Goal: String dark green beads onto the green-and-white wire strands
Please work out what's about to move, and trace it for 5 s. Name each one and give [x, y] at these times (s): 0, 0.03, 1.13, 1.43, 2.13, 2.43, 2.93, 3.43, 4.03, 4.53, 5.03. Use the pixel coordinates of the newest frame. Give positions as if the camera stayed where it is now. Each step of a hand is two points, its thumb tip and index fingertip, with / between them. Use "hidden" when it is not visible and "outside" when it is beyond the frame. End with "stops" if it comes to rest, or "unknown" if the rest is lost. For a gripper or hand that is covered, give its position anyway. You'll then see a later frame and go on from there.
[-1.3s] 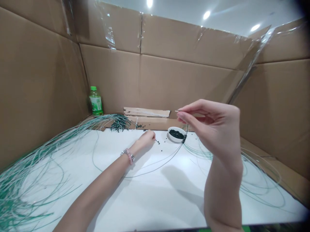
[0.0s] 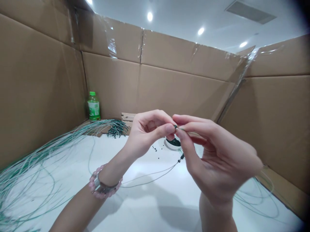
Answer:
pair of green-and-white wire strands: [157, 176] [157, 176] [155, 179] [153, 177] [151, 179] [151, 177] [150, 176] [154, 176] [155, 176] [155, 177] [154, 180]
dark green bead: [175, 127] [175, 127] [176, 126] [183, 119] [174, 123] [173, 124] hidden hidden hidden hidden hidden
dark green bead: hidden hidden hidden hidden hidden hidden hidden hidden hidden [166, 119] [172, 124]
left hand: [176, 127]/[172, 130] [176, 127]/[172, 130] [176, 125]/[173, 127] [173, 121]/[168, 123] [172, 126]/[174, 126] [171, 126]/[174, 129] [172, 124]/[172, 128] [152, 144]/[153, 145] [155, 144]/[153, 145] [167, 119]/[163, 118] [177, 127]/[172, 125]
right hand: [179, 138]/[175, 135] [179, 138]/[176, 135] [177, 130]/[180, 135] [184, 125]/[184, 121] [181, 131]/[175, 131] [175, 129]/[174, 130] [175, 128]/[171, 127] [177, 125]/[177, 129] [178, 127]/[178, 131] [179, 127]/[179, 129] [176, 130]/[177, 132]

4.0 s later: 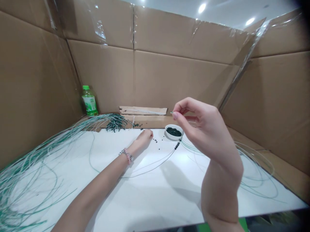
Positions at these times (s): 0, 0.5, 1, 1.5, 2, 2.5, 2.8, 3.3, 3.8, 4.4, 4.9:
pair of green-and-white wire strands: [153, 168] [149, 171] [148, 173] [147, 171] [150, 179] [148, 173] [148, 174] [147, 179] [146, 173] stops
dark green bead: hidden [162, 108] [168, 112] [171, 111] [171, 113] [169, 108] [172, 109] [170, 110] [169, 145] hidden hidden
left hand: [155, 136]/[154, 137] [162, 107]/[159, 107] [173, 113]/[168, 112] [172, 114]/[168, 113] [173, 115]/[173, 113] [169, 108]/[168, 110] [172, 110]/[170, 112] [168, 114]/[171, 114] [167, 113]/[168, 118] [157, 133]/[157, 133] [152, 141]/[152, 143]
right hand: [175, 115]/[176, 119] [176, 114]/[176, 117] [173, 117]/[174, 119] [175, 117]/[174, 117] [173, 113]/[174, 117] [173, 116]/[175, 116] [174, 117]/[174, 117] [176, 116]/[173, 117] [170, 122]/[171, 124] [168, 112]/[174, 115] [170, 115]/[171, 117]

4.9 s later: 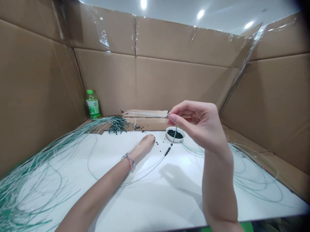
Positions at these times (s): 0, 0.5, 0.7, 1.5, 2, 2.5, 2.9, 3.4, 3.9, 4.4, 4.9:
dark green bead: hidden [161, 114] [162, 117] [167, 117] [168, 118] [169, 117] [171, 115] [173, 116] [173, 114] [172, 132] [172, 150]
left hand: [154, 143]/[154, 145] [162, 114]/[160, 115] [165, 121]/[161, 120] [167, 121]/[164, 119] [168, 121]/[166, 119] [169, 117]/[168, 117] [170, 115]/[169, 114] [171, 118]/[173, 117] [170, 117]/[172, 116] [172, 120]/[174, 121] [171, 115]/[170, 117]
right hand: [170, 118]/[171, 120] [171, 117]/[173, 120] [173, 124]/[173, 127] [172, 126]/[172, 127] [172, 125]/[171, 126] [173, 121]/[173, 124] [175, 119]/[173, 120] [178, 123]/[173, 123] [176, 119]/[174, 122] [176, 121]/[183, 108] [172, 117]/[174, 104]

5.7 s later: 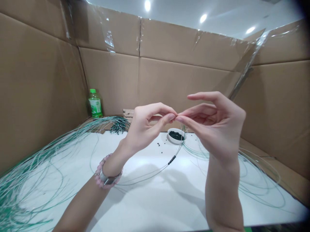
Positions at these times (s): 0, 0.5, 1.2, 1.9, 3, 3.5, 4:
pair of green-and-white wire strands: [153, 175] [152, 176] [154, 171] [154, 175] [155, 168] stops
dark green bead: hidden hidden hidden hidden [165, 110] [172, 115] [172, 115]
left hand: [175, 116]/[176, 118] [172, 117]/[172, 119] [177, 116]/[174, 119] [159, 138]/[159, 139] [165, 110]/[163, 110] [174, 116]/[170, 115] [174, 115]/[172, 115]
right hand: [176, 118]/[189, 99] [175, 122]/[182, 105] [174, 123]/[176, 124] [170, 123]/[175, 122] [175, 115]/[177, 118] [176, 118]/[176, 122] [176, 118]/[177, 121]

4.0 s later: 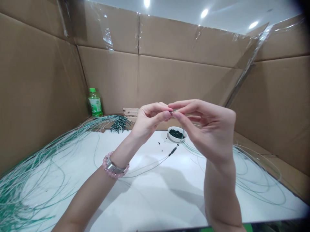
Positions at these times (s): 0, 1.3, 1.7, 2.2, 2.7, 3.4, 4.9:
right hand: [175, 115]/[175, 118] [174, 119]/[179, 122] [174, 114]/[179, 120] [173, 115]/[176, 118] [174, 113]/[178, 110] [178, 115]/[175, 116] [175, 117]/[174, 116]

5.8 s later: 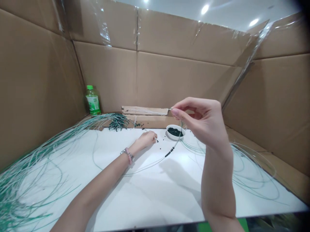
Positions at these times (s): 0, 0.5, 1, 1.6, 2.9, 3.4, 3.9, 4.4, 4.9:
dark green bead: hidden hidden [162, 106] [169, 112] [171, 110] [172, 108] [173, 109] [176, 117] [175, 110]
left hand: [155, 140]/[157, 138] [155, 141]/[157, 142] [163, 107]/[160, 107] [171, 114]/[168, 112] [173, 112]/[170, 110] [174, 110]/[169, 111] [175, 109]/[171, 112] [175, 120]/[176, 120] [175, 113]/[175, 113]
right hand: [173, 111]/[173, 115] [175, 112]/[175, 116] [174, 111]/[173, 112] [175, 118]/[174, 120] [174, 115]/[175, 117] [177, 115]/[177, 117] [177, 114]/[177, 117] [182, 123]/[181, 128] [180, 117]/[181, 120]

